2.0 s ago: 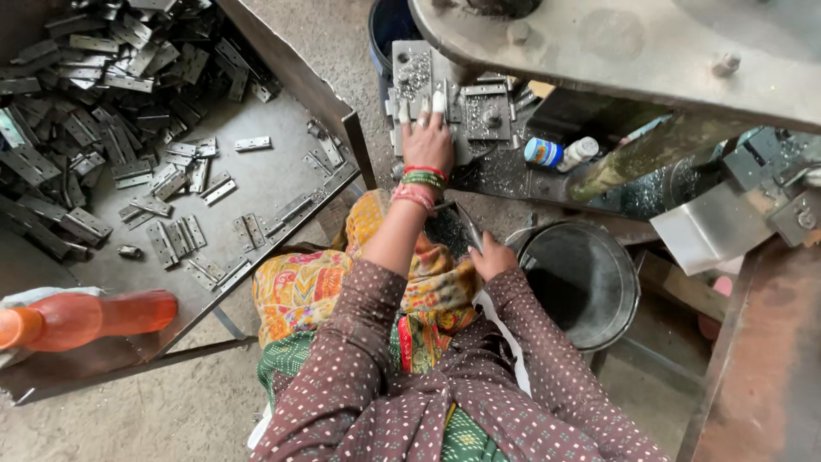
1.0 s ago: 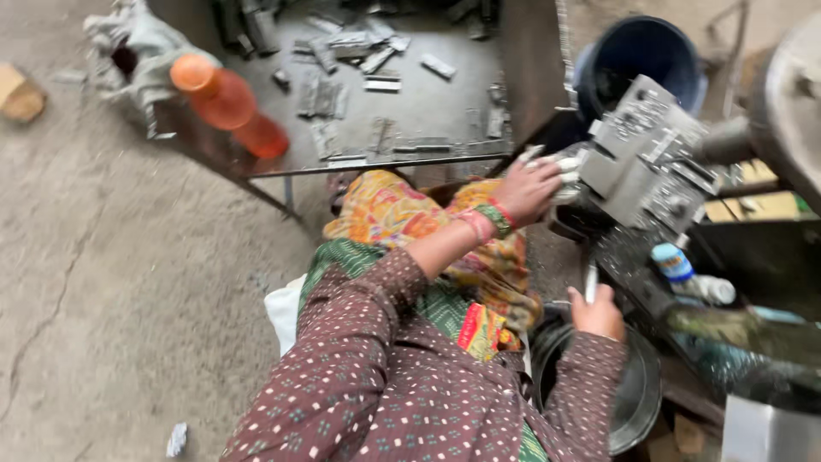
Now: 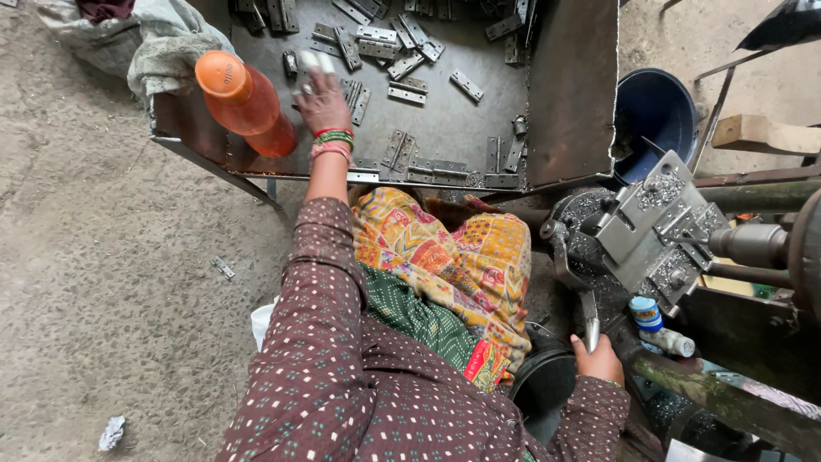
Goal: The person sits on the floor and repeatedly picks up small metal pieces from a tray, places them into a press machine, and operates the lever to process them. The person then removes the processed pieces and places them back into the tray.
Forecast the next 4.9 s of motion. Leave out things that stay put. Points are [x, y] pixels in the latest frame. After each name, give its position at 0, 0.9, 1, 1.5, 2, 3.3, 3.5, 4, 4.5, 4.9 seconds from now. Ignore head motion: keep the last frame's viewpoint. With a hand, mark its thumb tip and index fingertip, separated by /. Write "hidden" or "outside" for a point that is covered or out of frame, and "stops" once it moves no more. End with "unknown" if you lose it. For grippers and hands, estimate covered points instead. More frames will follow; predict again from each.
metal press lever: [589, 314] [570, 313] [568, 309] [554, 300] [549, 291] [532, 297] [543, 295] [542, 295] [555, 294] [553, 292]
small stack of steel hinges: [348, 99] [415, 112] [473, 142] [628, 262] [647, 220] [649, 218] [657, 208] [662, 210] [619, 275] [611, 216]
left hand: [326, 80]/[314, 50] [407, 118]/[403, 110] [460, 142]/[458, 133] [588, 270]/[614, 255] [597, 239]/[595, 233] [602, 232]/[597, 229] [608, 222]/[603, 221] [607, 221]/[604, 219] [590, 263]/[601, 255] [593, 234]/[601, 228]
right hand: [573, 336]/[590, 348] [556, 333]/[575, 342] [551, 331]/[570, 339] [538, 313]/[557, 319] [529, 312]/[554, 315] [516, 315]/[531, 319] [524, 311]/[539, 319] [528, 310]/[543, 317] [546, 308]/[561, 312] [540, 304]/[559, 308]

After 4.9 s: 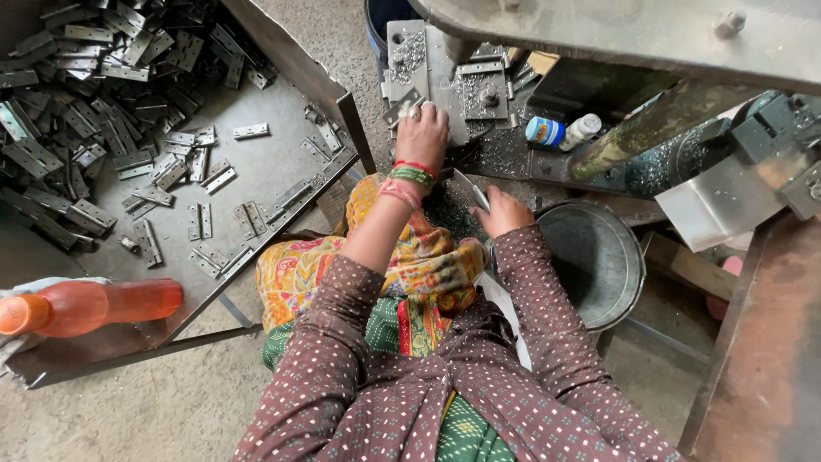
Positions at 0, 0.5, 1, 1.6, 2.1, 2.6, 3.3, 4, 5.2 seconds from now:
metal press lever: [471, 190] [472, 190] [472, 194] [473, 194] [472, 206] [472, 207] [475, 203] [479, 214] [523, 170]
small stack of steel hinges: [405, 107] [418, 119] [436, 82] [435, 72] [436, 80] [439, 65] [439, 57] [438, 64] [438, 64]
left hand: [438, 124]/[438, 115] [447, 164]/[433, 144] [442, 118]/[441, 114] [443, 110]/[443, 101] [446, 122]/[444, 119] [444, 107]/[443, 102] [446, 102]/[446, 100] [450, 132]/[447, 132] [390, 227]/[385, 210]
right hand: [471, 209]/[489, 196] [471, 219]/[493, 200] [475, 219]/[491, 203] [474, 223]/[495, 216] [474, 231]/[493, 220] [472, 231]/[488, 221] [475, 227]/[493, 219] [473, 226]/[492, 214] [615, 182]/[621, 176]

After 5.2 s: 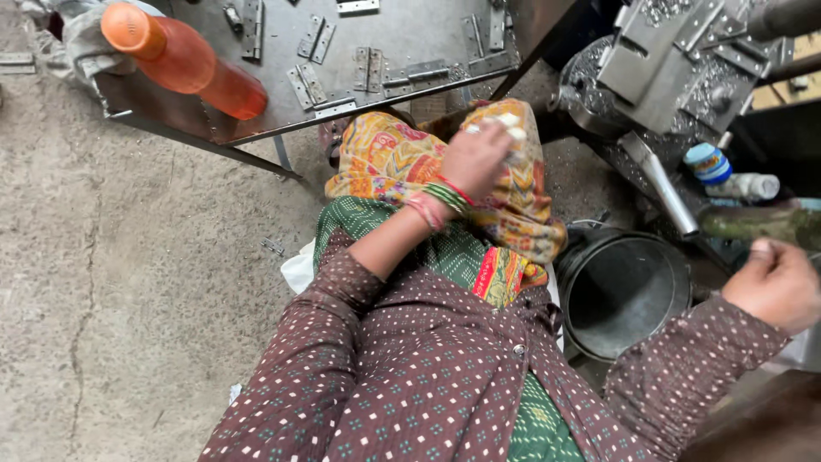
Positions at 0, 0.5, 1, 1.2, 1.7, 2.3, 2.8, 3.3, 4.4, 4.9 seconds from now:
metal press lever: [661, 186] [657, 179] [662, 182] [658, 181] [635, 171] [621, 164] [612, 154] [611, 158] [565, 193] [568, 193]
small stack of steel hinges: [316, 38] [325, 35] [341, 45] [349, 48] [559, 39] [638, 51] [662, 51] [676, 32] [684, 20] [688, 16]
left hand: [501, 163]/[509, 144] [336, 52]/[308, 22] [352, 63]/[319, 17] [353, 60]/[339, 24] [530, 57]/[539, 20] [602, 75]/[606, 37] [624, 99]/[629, 77] [625, 89]/[627, 80] [637, 72]/[634, 73] [640, 63]/[638, 64]
right hand: [748, 254]/[756, 252] [682, 204]/[685, 207] [687, 209]/[692, 213] [680, 206]/[686, 211] [645, 191]/[655, 193] [622, 178]/[638, 177] [596, 183]/[620, 195] [598, 175]/[617, 193] [555, 210]/[569, 217] [562, 208]/[572, 216]

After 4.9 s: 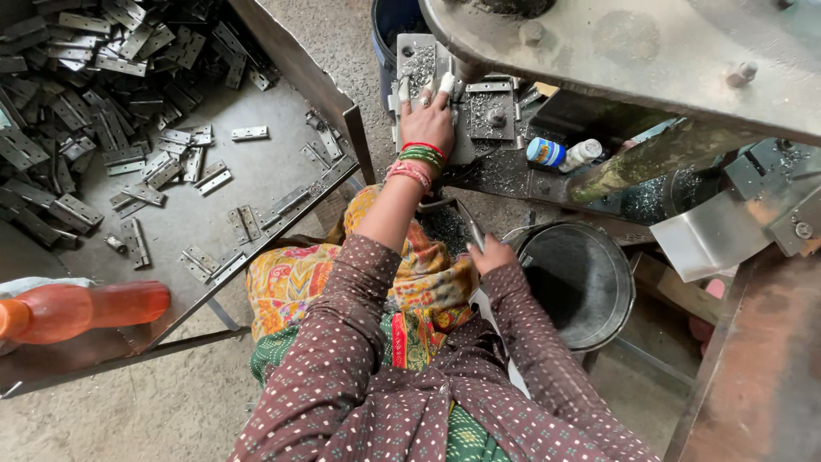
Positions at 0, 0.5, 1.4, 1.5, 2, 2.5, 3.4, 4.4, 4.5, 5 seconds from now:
metal press lever: [470, 225] [473, 214] [478, 208] [477, 210] [484, 212] [483, 212] [476, 213] [467, 225] stops
small stack of steel hinges: [445, 74] [444, 74] [451, 154] [452, 155] [426, 129] [412, 121] [442, 104] [442, 95] [442, 96] [442, 81]
left hand: [445, 113]/[447, 113] [443, 114]/[444, 109] [444, 181]/[441, 162] [446, 173]/[448, 156] [415, 130]/[410, 119] [405, 139]/[399, 122] [443, 136]/[442, 133] [449, 137]/[442, 132] [442, 137]/[442, 134] [440, 124]/[441, 122]
right hand: [471, 240]/[485, 241] [469, 234]/[491, 235] [485, 212]/[500, 197] [485, 212]/[500, 198] [483, 213]/[496, 200] [483, 216]/[493, 206] [483, 226]/[491, 216] [465, 247]/[482, 236] [467, 245]/[486, 239] [464, 243]/[482, 233]

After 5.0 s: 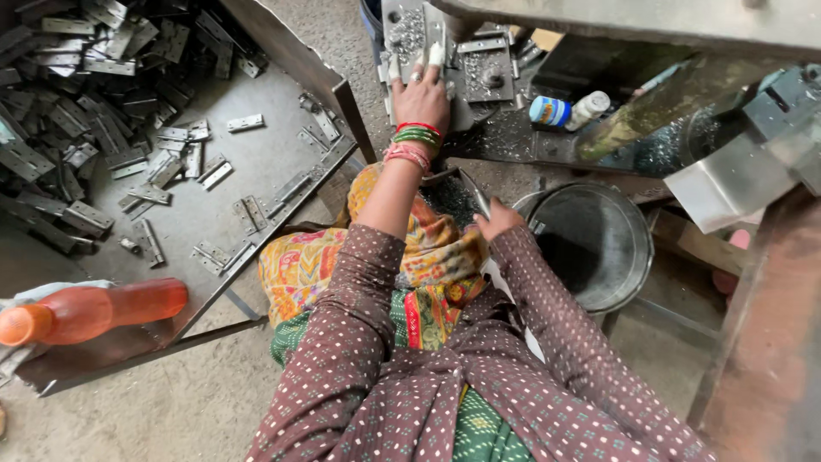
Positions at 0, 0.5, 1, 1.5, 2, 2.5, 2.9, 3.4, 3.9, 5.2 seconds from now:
metal press lever: [473, 191] [476, 203] [503, 147] stops
yellow patterned cloth: [369, 254] [369, 254] [369, 254] [387, 269] [392, 320] [373, 308] [373, 274] [343, 346] [370, 307] [394, 298]
left hand: [438, 92]/[439, 90] [438, 90]/[439, 91] [317, 279]/[299, 248] [287, 271]/[297, 256] [304, 324]/[314, 306] [297, 336]/[288, 304] [291, 321]/[257, 312] outside outside [298, 280]/[307, 258]
right hand: [474, 214]/[492, 202] [473, 213]/[490, 207] [513, 260]/[521, 227] [536, 228]/[528, 219] [590, 276]/[585, 266] [572, 343]/[565, 319] [340, 362]/[323, 321] outside [327, 438]/[301, 416] [357, 277]/[346, 256]

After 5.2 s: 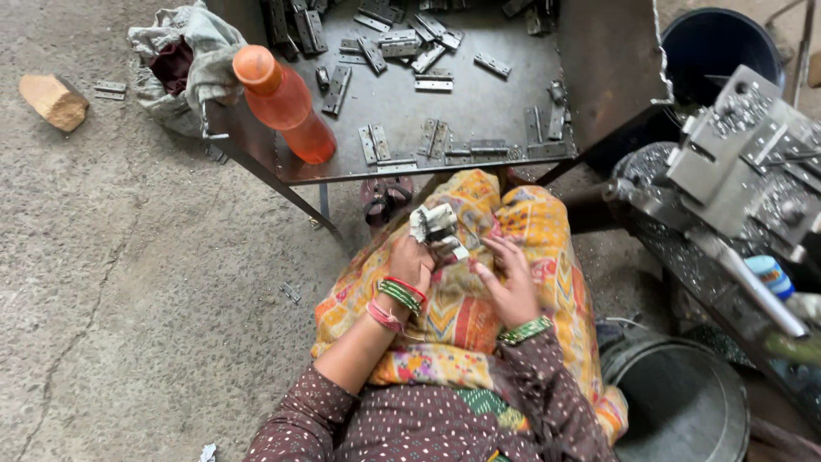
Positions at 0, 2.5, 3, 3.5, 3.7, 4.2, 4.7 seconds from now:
bunch of loose steel hinges: [413, 46] [455, 79] [458, 99] [458, 99] [464, 97] [489, 106] [493, 105]
left hand: [416, 225]/[437, 213] [468, 77]/[449, 64] unknown
right hand: [477, 268]/[484, 243] [472, 205]/[463, 207] [473, 210]/[465, 214] [474, 210]/[466, 213] [472, 210]/[464, 213] [469, 205]/[461, 208] [463, 189]/[455, 193]

